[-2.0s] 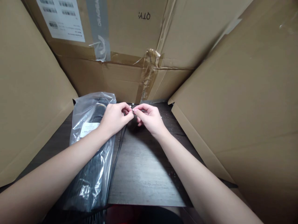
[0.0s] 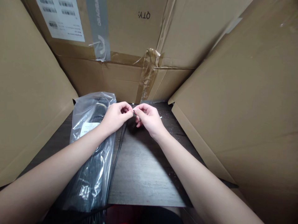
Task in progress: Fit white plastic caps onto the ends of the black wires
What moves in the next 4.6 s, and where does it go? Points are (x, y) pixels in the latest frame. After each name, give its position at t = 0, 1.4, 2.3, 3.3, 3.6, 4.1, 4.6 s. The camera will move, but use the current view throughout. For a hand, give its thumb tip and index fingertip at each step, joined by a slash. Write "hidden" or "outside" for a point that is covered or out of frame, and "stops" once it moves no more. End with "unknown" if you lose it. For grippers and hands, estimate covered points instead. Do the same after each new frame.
left hand: (133, 113)/(132, 115) (132, 108)/(131, 111) (132, 106)/(133, 107) (133, 107)/(132, 110) stops

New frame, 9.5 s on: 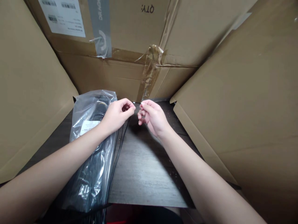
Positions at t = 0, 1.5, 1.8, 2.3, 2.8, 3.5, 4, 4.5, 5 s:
small white plastic cap: hidden hidden hidden hidden hidden hidden hidden (131, 96) (131, 105)
left hand: (136, 109)/(135, 111) (140, 109)/(137, 111) (140, 112)/(138, 113) (141, 113)/(137, 113) (141, 116)/(135, 116) (139, 114)/(137, 111) (139, 110)/(136, 110) (134, 105)/(130, 105) (105, 89)/(106, 87)
right hand: (138, 102)/(143, 106) (134, 103)/(140, 107) (136, 102)/(140, 107) (134, 104)/(137, 107) (137, 102)/(140, 106) (139, 101)/(142, 105) (136, 99)/(138, 105) (122, 117)/(127, 125) (128, 116)/(131, 123)

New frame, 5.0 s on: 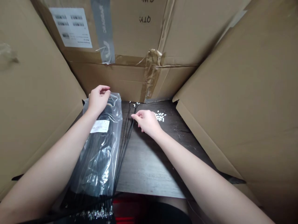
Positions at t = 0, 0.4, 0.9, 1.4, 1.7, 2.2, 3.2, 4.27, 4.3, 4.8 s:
left hand: (110, 92)/(111, 89) (118, 90)/(119, 90) (92, 185)/(100, 190) (88, 198)/(98, 205) (91, 193)/(92, 204) (90, 195)/(93, 206) (88, 206)/(95, 206) (85, 219)/outside (81, 221)/outside unknown
right hand: (132, 115)/(135, 122) (132, 114)/(135, 119) (129, 114)/(133, 119) (120, 126)/(121, 124) (104, 144)/(102, 128) (95, 165)/(93, 138) (95, 159)/(91, 135) unknown

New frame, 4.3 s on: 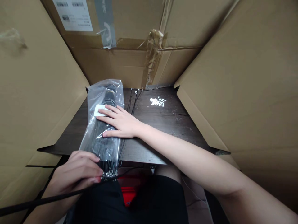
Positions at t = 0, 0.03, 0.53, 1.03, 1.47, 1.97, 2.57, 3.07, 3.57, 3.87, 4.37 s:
thin black wire: hidden hidden hidden hidden (122, 146) (127, 138) (131, 137) stops
small white plastic cap: hidden hidden hidden hidden hidden hidden hidden hidden (142, 90) (136, 94) (137, 93)

